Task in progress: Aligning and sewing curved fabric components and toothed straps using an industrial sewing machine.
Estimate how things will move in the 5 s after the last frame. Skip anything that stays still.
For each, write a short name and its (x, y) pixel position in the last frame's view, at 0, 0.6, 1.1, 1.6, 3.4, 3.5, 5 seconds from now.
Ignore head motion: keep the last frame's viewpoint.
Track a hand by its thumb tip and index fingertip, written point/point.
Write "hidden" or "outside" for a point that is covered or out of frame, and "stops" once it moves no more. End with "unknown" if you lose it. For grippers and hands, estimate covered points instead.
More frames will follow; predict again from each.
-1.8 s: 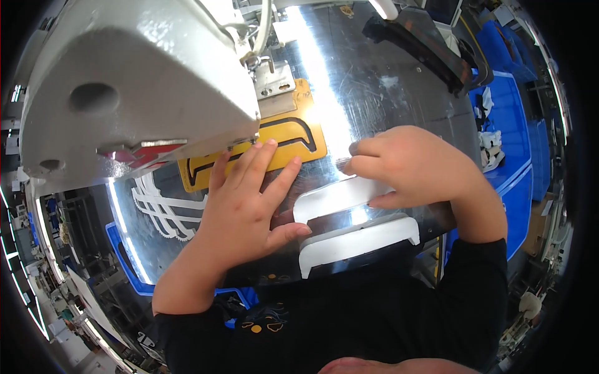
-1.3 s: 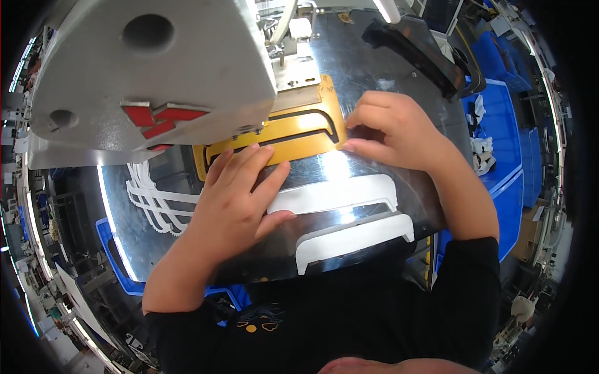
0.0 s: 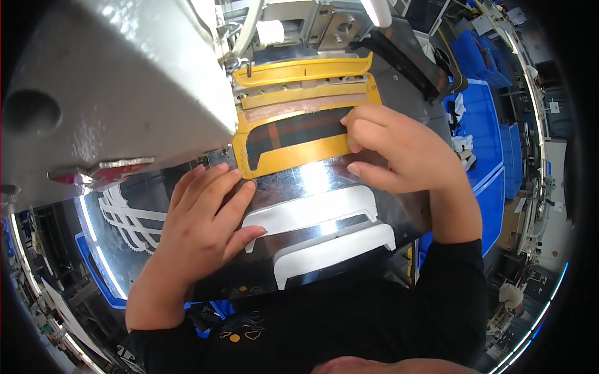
dark plaid curved fabric piece: (299, 130) (301, 129) (312, 134) (311, 132) hidden hidden hidden
white toothed strap: hidden hidden hidden hidden (148, 211) (145, 214) (325, 147)
right hand: (358, 168)/(365, 151) (347, 170)/(363, 153) (353, 132)/(358, 109) (344, 152)/(342, 124) (334, 144)/(332, 133) (335, 147)/(333, 135) (368, 101)/(380, 120)

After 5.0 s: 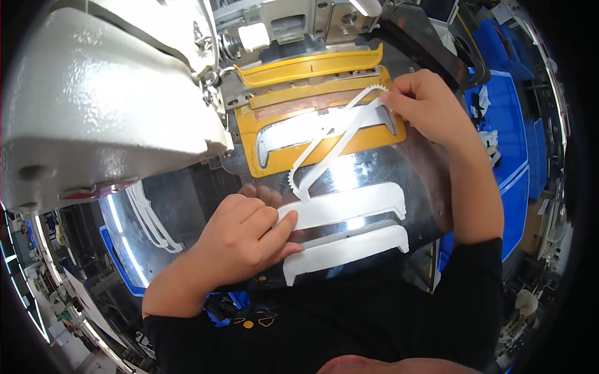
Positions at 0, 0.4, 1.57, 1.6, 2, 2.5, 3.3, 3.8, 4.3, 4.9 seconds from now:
white toothed strap: (341, 143) (343, 143) (318, 130) (319, 129) (320, 129) (317, 131) (310, 133) (312, 130) (324, 126) (324, 126)
white curved fabric piece: (344, 204) (344, 204) (344, 204) (344, 204) (344, 204) (344, 204) (344, 204) (343, 205) (330, 207) (407, 120)
left hand: (296, 248)/(292, 214) (303, 249)/(304, 201) (284, 210)/(252, 151) (285, 211)/(253, 152) (279, 211)/(252, 156) (278, 211)/(257, 161) (284, 214)/(259, 174) (287, 216)/(277, 213) (298, 229)/(290, 216) (301, 248)/(311, 214)
right hand: (383, 95)/(397, 115) (386, 91)/(395, 107) (374, 119)/(402, 117) (375, 119)/(403, 116) (379, 121)/(409, 115) (368, 140)/(368, 124) (345, 154)/(335, 134) (349, 159)/(342, 137) (332, 202)/(325, 194) (396, 103)/(382, 104)

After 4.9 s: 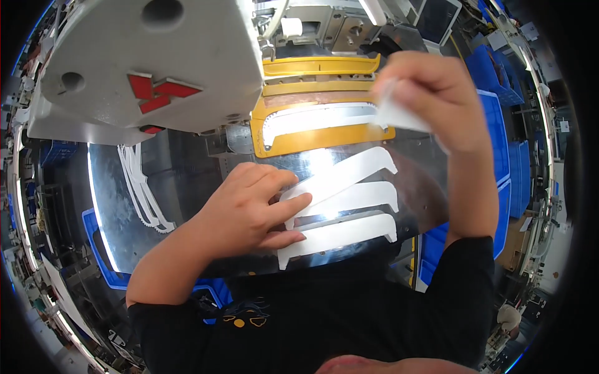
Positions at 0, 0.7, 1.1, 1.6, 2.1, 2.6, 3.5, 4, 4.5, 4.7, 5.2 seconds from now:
white curved fabric piece: (398, 112) (305, 120) (299, 122) (302, 121) (324, 118) (322, 121) (324, 118) (324, 118) hidden hidden hidden
dark plaid curved fabric piece: hidden hidden hidden hidden hidden hidden (408, 65) (419, 53) (297, 125) stops
left hand: (294, 234)/(306, 199) (284, 204)/(272, 148) (285, 200)/(267, 144) (285, 195)/(269, 141) (272, 182)/(267, 134) (273, 190)/(261, 139) (268, 196)/(259, 152) (272, 199)/(264, 158) (269, 182)/(263, 152) (270, 183)/(268, 148) (274, 184)/(275, 145)
right hand: (390, 93)/(378, 96) (301, 114)/(313, 110) (301, 116)/(315, 110) (311, 116)/(325, 108) (362, 112)/(381, 117) (378, 121)/(385, 114) (398, 49)/(405, 41) (420, 47)/(417, 48) (294, 121)/(298, 116) (290, 119)/(295, 114) (289, 118)/(298, 113)

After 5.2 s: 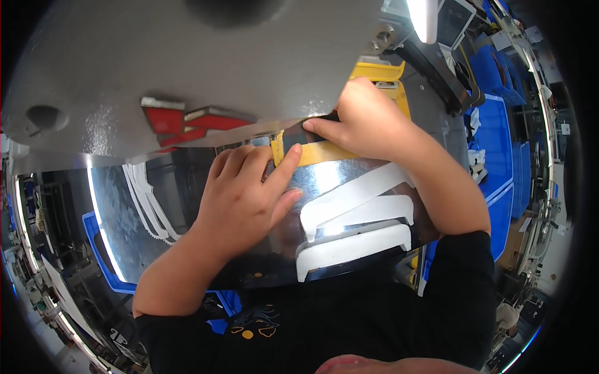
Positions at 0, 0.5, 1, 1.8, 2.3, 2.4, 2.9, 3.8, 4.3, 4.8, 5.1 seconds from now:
yellow hinged template lid: (373, 71) (373, 71) (373, 71) (373, 71) (373, 71) (373, 71) (373, 71) (373, 71) (284, 129) (283, 133) (291, 135)
dark plaid curved fabric piece: (314, 134) (315, 128) (341, 126) (341, 127) (340, 126) (339, 126) (348, 123) hidden hidden hidden hidden
left hand: (292, 193)/(294, 153) (287, 195)/(283, 154) (280, 188)/(277, 155) (272, 191)/(269, 159) (269, 191)/(264, 161) (269, 191)/(264, 161) (279, 197)/(285, 168) (293, 208)/(295, 174) (301, 210)/(287, 159) (308, 216)/(291, 160) (310, 223)/(297, 164)
right hand: (308, 124)/(317, 118) (319, 128)/(336, 121) (384, 121)/(398, 124) (386, 124)/(404, 128) (408, 145)/(397, 132) (410, 150)/(397, 137) (427, 93)/(416, 98) (431, 64)/(409, 82) (419, 71)/(404, 90) (366, 175)/(352, 147) (365, 178)/(353, 153)

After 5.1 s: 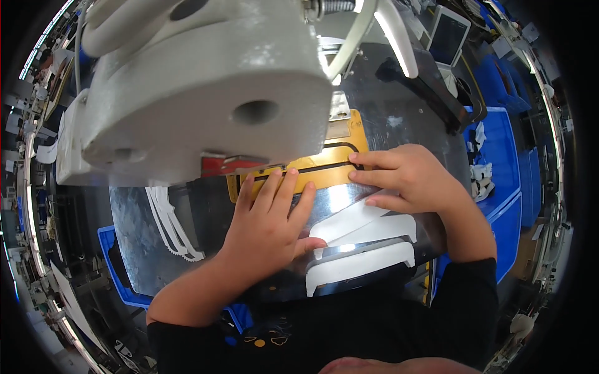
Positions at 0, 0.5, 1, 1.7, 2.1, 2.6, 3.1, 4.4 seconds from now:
yellow hinged template lid: (301, 164) (331, 151) (334, 125) (333, 122) (331, 128) (315, 136) (282, 143) (282, 143)
left hand: (320, 244)/(308, 190) (321, 248)/(308, 192) (317, 246)/(303, 191) (298, 215)/(271, 167) (289, 211)/(269, 167) (278, 207)/(266, 168) (270, 206)/(260, 167) (272, 205)/(259, 163)
right hand: (369, 201)/(358, 178) (374, 193)/(369, 169) (374, 178)/(368, 144) (373, 177)/(366, 142) (373, 180)/(365, 148) (371, 183)/(363, 153) (370, 185)/(364, 156) unknown

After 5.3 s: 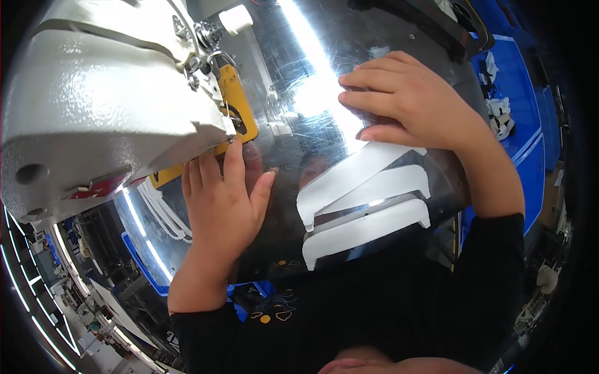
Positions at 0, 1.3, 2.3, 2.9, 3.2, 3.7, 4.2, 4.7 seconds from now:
yellow hinged template lid: (229, 122) (229, 122) (318, 107) (300, 54) stops
white curved fabric piece: (350, 171) (336, 180) (346, 180) (346, 180) (346, 180) (346, 180) hidden hidden
dark plaid curved fabric piece: hidden hidden hidden (325, 101) (325, 102) (342, 141) (141, 204) hidden
left hand: (263, 174)/(235, 135) (278, 182)/(242, 146) (311, 213)/(290, 169) (305, 205)/(283, 163) (301, 203)/(279, 161) (292, 192)/(257, 154) (125, 264)/(128, 254) (139, 246)/(137, 245)
right hand: (366, 133)/(355, 102) (367, 167)/(376, 148) (365, 107)/(355, 91) (389, 129)/(392, 118) (371, 108)/(373, 89) (411, 125)/(413, 109) (405, 74)/(411, 69) (385, 100)/(389, 98)

